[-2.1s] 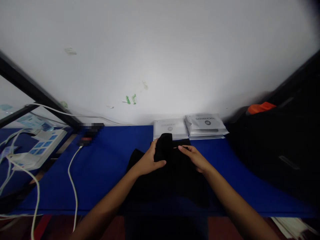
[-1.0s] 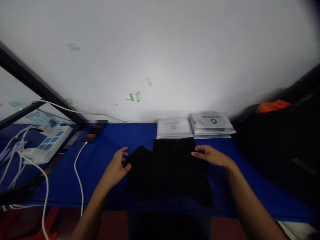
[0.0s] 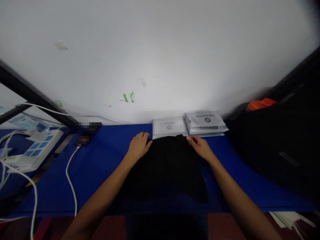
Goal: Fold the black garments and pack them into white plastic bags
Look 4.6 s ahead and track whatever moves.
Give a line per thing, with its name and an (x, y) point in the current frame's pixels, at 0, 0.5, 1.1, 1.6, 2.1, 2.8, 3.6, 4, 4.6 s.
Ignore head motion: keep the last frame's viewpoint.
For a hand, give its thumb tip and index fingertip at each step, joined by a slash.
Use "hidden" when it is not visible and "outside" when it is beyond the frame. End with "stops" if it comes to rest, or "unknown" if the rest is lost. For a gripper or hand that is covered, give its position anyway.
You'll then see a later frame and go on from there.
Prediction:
black fabric garment: (169, 157) (171, 156) (170, 158) (170, 162) stops
left hand: (151, 141)/(150, 136) (153, 140)/(153, 136) (154, 156)/(151, 152) (147, 170)/(147, 170) (147, 173)/(144, 154) (127, 182)/(135, 180) (133, 176)/(143, 170) (126, 175)/(138, 174) (161, 178)/(163, 154)
right hand: (187, 139)/(188, 142) (188, 143)/(190, 144) (191, 144)/(192, 141) (192, 166)/(194, 166) (179, 171)/(184, 172) (176, 165)/(184, 168) (175, 165)/(184, 168) (176, 163)/(185, 168) (195, 129)/(194, 132)

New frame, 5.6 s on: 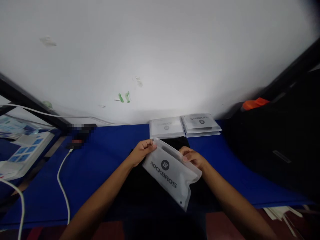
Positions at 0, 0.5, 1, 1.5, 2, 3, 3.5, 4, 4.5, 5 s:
black fabric garment: hidden hidden hidden hidden hidden (182, 145) (177, 146) (174, 148) (166, 153) (162, 166)
white Rockbros plastic bag: (170, 171) (174, 188) (157, 165) (155, 165) (151, 162) (168, 144) (165, 127) stops
left hand: (158, 145)/(155, 148) (166, 155)/(161, 159) (148, 141)/(143, 144) (147, 137)/(144, 144) (142, 135)/(140, 141) (160, 157)/(162, 157) (158, 130)/(157, 129) (164, 128)/(157, 126) (153, 159)/(154, 145) (125, 163)/(127, 146)

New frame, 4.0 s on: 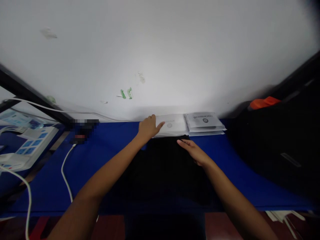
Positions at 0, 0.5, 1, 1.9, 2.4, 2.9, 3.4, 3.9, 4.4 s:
black fabric garment: (176, 147) (167, 151) (162, 164) (168, 158) (167, 161) (168, 164) stops
white Rockbros plastic bag: (205, 121) (205, 121) (205, 121) (205, 121) (205, 121) (205, 121) (206, 121) (174, 159) (175, 189)
left hand: (166, 126)/(159, 123) (154, 157)/(155, 143) (126, 160)/(128, 143) (149, 140)/(148, 137) (152, 161)/(147, 160) (150, 185)/(151, 182) (156, 188)/(157, 158) (147, 131)/(151, 134) (165, 154)/(162, 161)
right hand: (177, 141)/(174, 145) (178, 145)/(177, 146) (189, 149)/(188, 150) (189, 139)/(188, 136) (179, 158)/(179, 157) (187, 157)/(189, 160) (201, 128)/(204, 131) unknown

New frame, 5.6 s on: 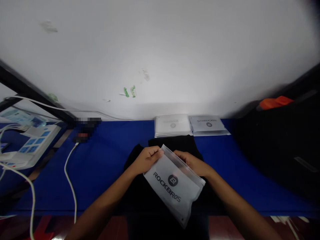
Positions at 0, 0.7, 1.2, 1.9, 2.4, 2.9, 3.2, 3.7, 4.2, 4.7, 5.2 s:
black fabric garment: hidden (188, 147) (186, 148) (183, 150) (173, 161) (173, 167) (173, 166) (173, 161) (170, 164) (171, 169) (178, 144)
white Rockbros plastic bag: (174, 184) (175, 147) (171, 130) (173, 124) stops
left hand: (164, 151)/(158, 159) (164, 158)/(164, 156) (163, 132)/(161, 129) (176, 137)/(171, 126) (135, 171)/(148, 166) (154, 175)/(158, 161) (157, 178)/(158, 167) (152, 146)/(151, 142) (137, 150)/(139, 146) (148, 180)/(147, 177) (157, 185)/(159, 176)
right hand: (174, 174)/(167, 163) (186, 142)/(183, 138) (192, 139)/(191, 137) (186, 145)/(192, 151) (194, 147)/(199, 152) (199, 168)/(198, 152) (202, 168)/(193, 158) (192, 139)/(193, 136) (184, 161)/(185, 156) (192, 171)/(195, 171) (197, 164)/(200, 168)

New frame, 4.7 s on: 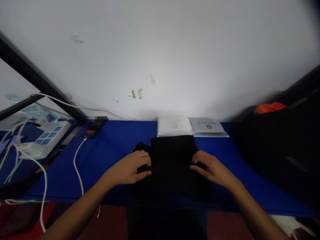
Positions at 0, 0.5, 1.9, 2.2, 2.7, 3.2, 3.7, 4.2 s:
black fabric garment: (173, 161) (179, 139) stops
white Rockbros plastic bag: (209, 127) (209, 127) (188, 162) (174, 173) (170, 170) (168, 169) (155, 155) (165, 168)
left hand: (151, 172)/(149, 170) (159, 177)/(161, 170) (158, 136)/(160, 133) (165, 144)/(162, 149) (162, 141)/(158, 149) (160, 141)/(156, 148) (145, 132)/(142, 139) (156, 139)/(153, 147)
right hand: (191, 167)/(194, 167) (196, 161)/(199, 165) (199, 145)/(195, 148) (175, 153)/(179, 158) (171, 149)/(175, 156) (171, 149)/(174, 157) (179, 153)/(184, 160) (175, 155)/(169, 151)

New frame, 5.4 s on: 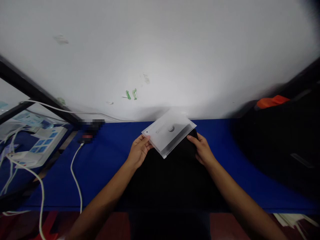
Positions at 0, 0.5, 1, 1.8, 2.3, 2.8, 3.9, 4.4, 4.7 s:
black fabric garment: (184, 148) (183, 147) (178, 152) (172, 164) (173, 169) stops
white Rockbros plastic bag: (169, 132) (173, 123) stops
left hand: (151, 137)/(152, 135) (164, 125)/(162, 125) (179, 164)/(178, 143) (137, 166)/(150, 156) (148, 167)/(145, 163) (155, 149)/(155, 151) (155, 190)/(152, 185) (162, 187)/(159, 160) (160, 191)/(154, 162)
right hand: (187, 136)/(185, 133) (189, 141)/(187, 140) (183, 148)/(180, 146) (196, 152)/(196, 141) (201, 167)/(197, 153) (199, 154)/(196, 154) (196, 173)/(206, 182) (183, 179)/(178, 169) (181, 183)/(183, 162)

